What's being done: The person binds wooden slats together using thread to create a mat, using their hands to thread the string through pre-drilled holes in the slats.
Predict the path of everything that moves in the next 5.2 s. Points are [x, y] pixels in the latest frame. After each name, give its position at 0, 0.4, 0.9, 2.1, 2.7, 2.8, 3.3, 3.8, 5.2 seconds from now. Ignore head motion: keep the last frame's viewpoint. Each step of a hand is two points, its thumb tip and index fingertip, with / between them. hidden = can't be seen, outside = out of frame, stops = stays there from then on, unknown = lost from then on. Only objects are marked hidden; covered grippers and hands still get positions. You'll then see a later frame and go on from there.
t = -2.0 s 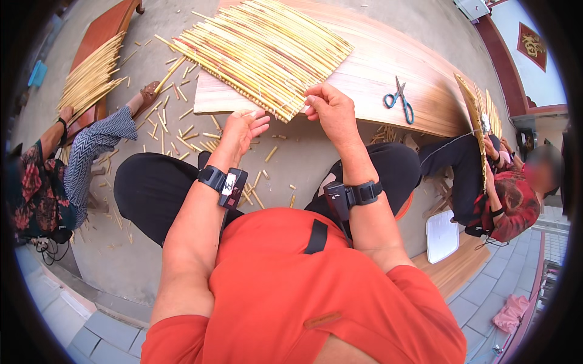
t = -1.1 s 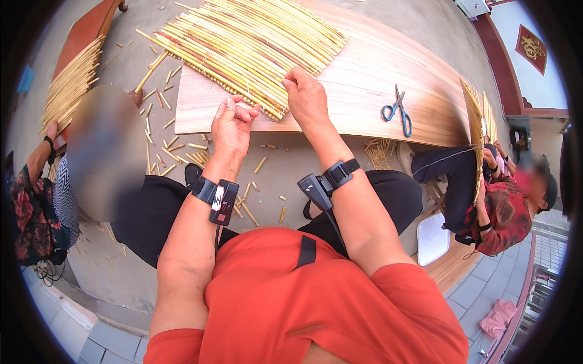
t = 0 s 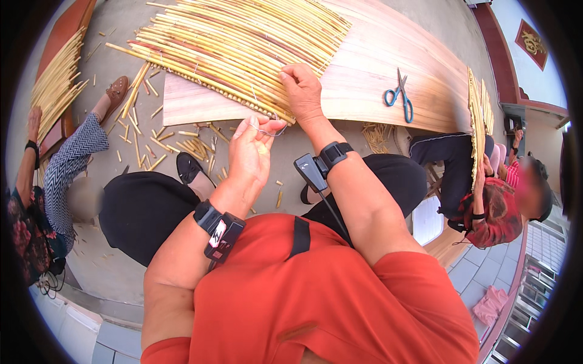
yellow reed slat mat: [243, 45] [243, 45] [243, 45] [241, 70] [242, 70] [243, 70] [242, 70] [239, 68] [237, 65]
needle with white thread: [281, 74] [315, 139] [434, 109] hidden [274, 126] [273, 126] hidden hidden hidden
left hand: [253, 117]/[265, 119] [291, 146]/[297, 150] [227, 86]/[223, 78] [244, 113]/[252, 120] [244, 113]/[252, 122] [244, 113]/[253, 122] [245, 113]/[252, 122] [245, 114]/[254, 122] [245, 113]/[254, 117]
right hand: [282, 73]/[283, 74] [321, 150]/[318, 149] [429, 120]/[422, 121] unknown

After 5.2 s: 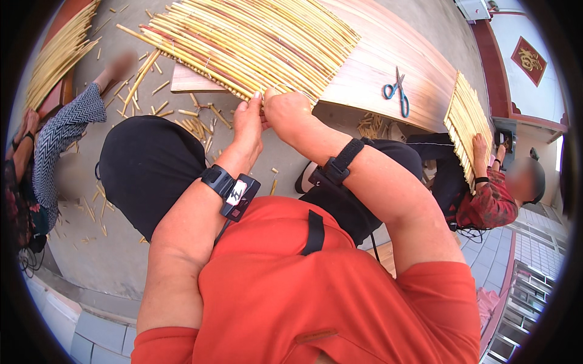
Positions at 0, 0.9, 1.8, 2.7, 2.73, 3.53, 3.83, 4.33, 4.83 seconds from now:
yellow reed slat mat: [255, 46] [257, 43] [332, 9] [252, 53] [252, 54] [259, 53] [257, 52] [253, 51] [250, 55]
needle with white thread: hidden hidden [438, 105] [312, 102] [310, 102] [299, 121] [295, 128] [308, 115] [296, 101]
left hand: [256, 93]/[264, 98] [246, 83]/[248, 96] [327, 143]/[338, 88] [271, 89]/[273, 62] [277, 88]/[277, 62] [263, 92]/[276, 78] unknown
right hand: [273, 112]/[277, 102] [300, 131]/[300, 103] [449, 109]/[424, 91] [312, 106]/[313, 99] [310, 106]/[313, 100] [311, 108]/[323, 88] [301, 125]/[297, 127] [337, 124]/[338, 119] [302, 107]/[307, 102]

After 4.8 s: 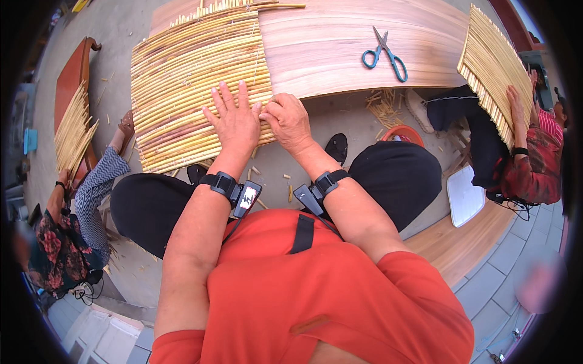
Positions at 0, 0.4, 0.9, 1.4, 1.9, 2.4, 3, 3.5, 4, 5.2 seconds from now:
yellow reed slat mat: [201, 88] [201, 93] [204, 91] [204, 90] [202, 89] [201, 88] [210, 57] [175, 117] [161, 104] [242, 144]
needle with white thread: [261, 111] [263, 113] [297, 74] [525, 120] [281, 106] [292, 105] [287, 98] [388, 149] hidden [331, 98]
right hand: [265, 116]/[268, 109] [264, 114]/[271, 113] [314, 48]/[303, 63] [509, 110]/[500, 84] [282, 103]/[284, 108] [292, 90]/[290, 96] [298, 99]/[303, 98] [395, 196]/[402, 179] unknown

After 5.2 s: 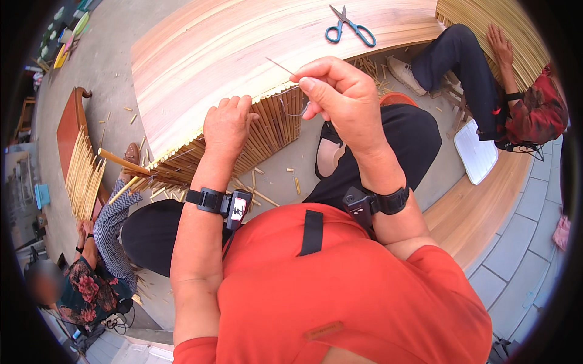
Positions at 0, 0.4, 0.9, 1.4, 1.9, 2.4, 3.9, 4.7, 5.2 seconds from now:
yellow reed slat mat: [232, 141] [233, 130] [237, 129] [237, 131] [239, 134] [236, 137] [231, 135] [171, 66] [197, 93]
needle with white thread: [282, 67] [440, 82] [278, 96] [278, 94] [278, 93] [286, 107] [273, 99] outside [258, 122]
left hand: [254, 117]/[248, 102] [251, 98]/[241, 88] [252, 99]/[245, 87] [253, 100]/[246, 87] [258, 103]/[250, 93] [269, 113]/[263, 102] [262, 110]/[257, 96] [125, 41]/outside [229, 123]/[235, 102]
right hand: [305, 81]/[297, 79] [427, 95]/[422, 95] [287, 102]/[285, 98] [287, 101]/[284, 96] [286, 100]/[283, 95] [295, 117]/[290, 115] [280, 103]/[279, 105] outside [258, 121]/[251, 124]

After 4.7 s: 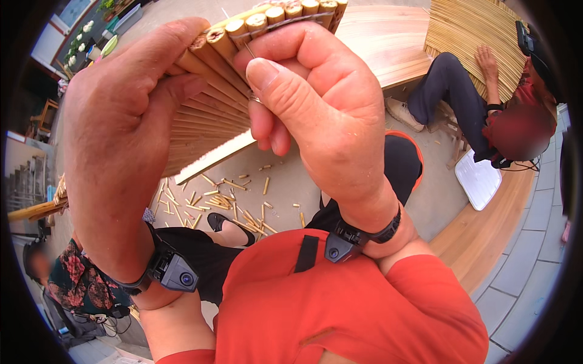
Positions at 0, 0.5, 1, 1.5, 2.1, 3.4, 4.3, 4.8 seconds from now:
yellow reed slat mat: [205, 100] [215, 126] [216, 127] [210, 126] [212, 125] [215, 119] [222, 122] [225, 120]
needle with white thread: [248, 49] [262, 155] [257, 158] [264, 145] hidden [258, 146] hidden hidden
left hand: [182, 82]/[203, 33] [238, 152]/[243, 135] [233, 151]/[243, 131] [233, 149]/[238, 131] [237, 149]/[244, 131] [236, 148]/[238, 131] [248, 144]/[253, 128] [251, 143]/[256, 127]
right hand: [256, 71]/[248, 70] [262, 154]/[257, 156] [257, 151]/[254, 156] [257, 147]/[254, 151] [254, 137]/[254, 143] [257, 147]/[254, 150] [273, 131]/[269, 145] [272, 127]/[270, 135]

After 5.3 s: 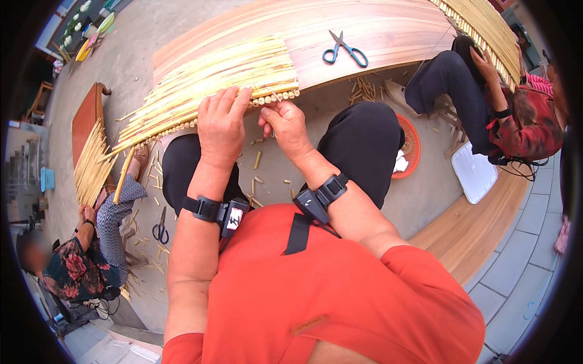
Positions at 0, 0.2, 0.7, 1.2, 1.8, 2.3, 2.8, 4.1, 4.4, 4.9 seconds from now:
yellow reed slat mat: [216, 87] [215, 91] [216, 102] [214, 106] [213, 103] [216, 101] [210, 91] [201, 94] stops
needle with white thread: [260, 107] [264, 103] [271, 105] [269, 105] [263, 92] [264, 91] [255, 82] [235, 131] [226, 129] [238, 31]
left hand: [240, 107]/[247, 88] [245, 105]/[252, 86] [254, 110]/[260, 92] [249, 108]/[256, 92] [250, 109]/[257, 93] [251, 109]/[260, 94] [239, 107]/[247, 92] [235, 121]/[217, 106] [231, 124]/[217, 106] [234, 139]/[232, 125]
right hand: [264, 106]/[260, 111] [269, 104]/[266, 103] [274, 102]/[273, 106] [272, 101]/[275, 98] [271, 103]/[275, 93] [275, 89]/[273, 92] [268, 97]/[271, 92] [240, 139]/[241, 136] [228, 139]/[231, 134] [229, 42]/[229, 51]

